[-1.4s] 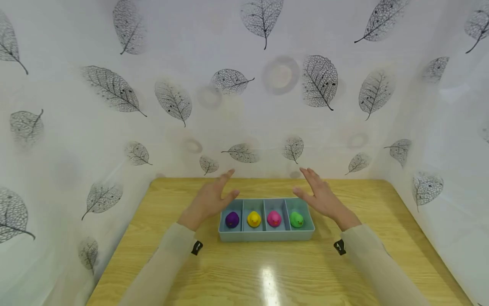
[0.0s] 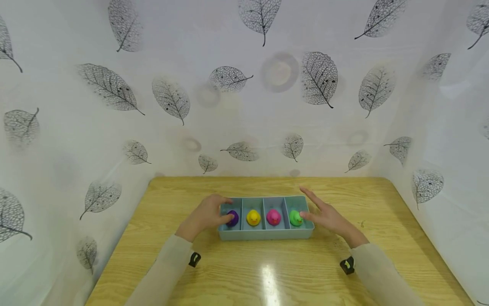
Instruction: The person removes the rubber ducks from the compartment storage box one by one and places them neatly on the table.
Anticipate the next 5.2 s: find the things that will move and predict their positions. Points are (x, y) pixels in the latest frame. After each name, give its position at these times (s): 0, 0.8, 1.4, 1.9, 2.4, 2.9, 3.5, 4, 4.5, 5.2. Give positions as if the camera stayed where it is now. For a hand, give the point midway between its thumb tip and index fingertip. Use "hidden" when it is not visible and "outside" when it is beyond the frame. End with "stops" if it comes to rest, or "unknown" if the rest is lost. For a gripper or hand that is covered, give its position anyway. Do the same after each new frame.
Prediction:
purple rubber duck: (232, 219) (232, 219) (232, 219) (231, 218) (231, 218) (232, 218) (230, 206) (223, 201) (213, 202) (201, 205)
left hand: (232, 211) (234, 215) (234, 215) (234, 217) (234, 218) (234, 219) (233, 210) (227, 203) (216, 204) (203, 206)

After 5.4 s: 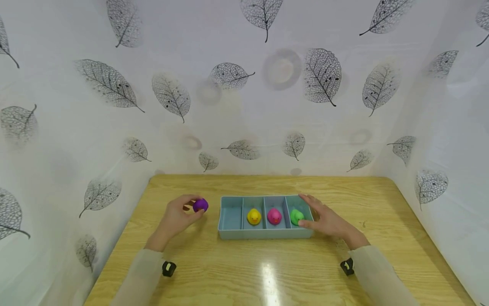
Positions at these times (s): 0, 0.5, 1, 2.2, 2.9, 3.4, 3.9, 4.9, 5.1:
purple rubber duck: (200, 205) (197, 212) (195, 217) stops
left hand: (201, 206) (197, 213) (194, 218) (194, 220) (195, 216) (208, 203) (219, 201) (238, 206) (242, 207)

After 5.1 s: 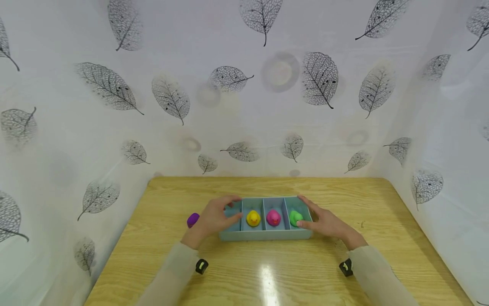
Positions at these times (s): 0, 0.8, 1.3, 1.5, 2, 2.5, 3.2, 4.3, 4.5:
left hand: (241, 208) (250, 213) (253, 214) (255, 216) (256, 217) (256, 218) (255, 220) (256, 219) (255, 216)

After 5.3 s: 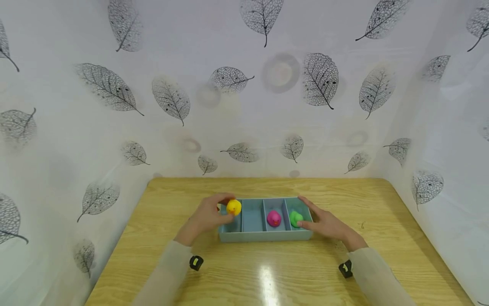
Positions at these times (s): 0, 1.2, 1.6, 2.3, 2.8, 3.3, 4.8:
yellow rubber duck: (234, 207) (192, 207) (185, 209) (175, 218) (176, 223) stops
left hand: (235, 208) (191, 207) (183, 209) (174, 219) (175, 223) (177, 225) (177, 217)

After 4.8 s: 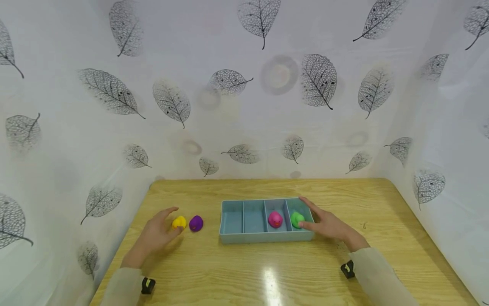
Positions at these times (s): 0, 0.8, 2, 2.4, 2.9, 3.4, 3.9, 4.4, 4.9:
left hand: (179, 219) (203, 204) (244, 208) (253, 209) (259, 210) (265, 210) (268, 210) (272, 210) (277, 214)

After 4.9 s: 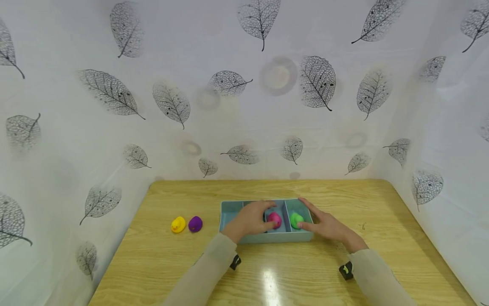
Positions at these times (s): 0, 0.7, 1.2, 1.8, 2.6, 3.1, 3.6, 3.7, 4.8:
pink rubber duck: (274, 220) (274, 220) (275, 219) (276, 219) (276, 219) (272, 211) (268, 206) (264, 205) (229, 200)
left hand: (277, 214) (278, 218) (278, 218) (278, 219) (280, 221) (277, 213) (271, 207) (268, 207) (231, 201)

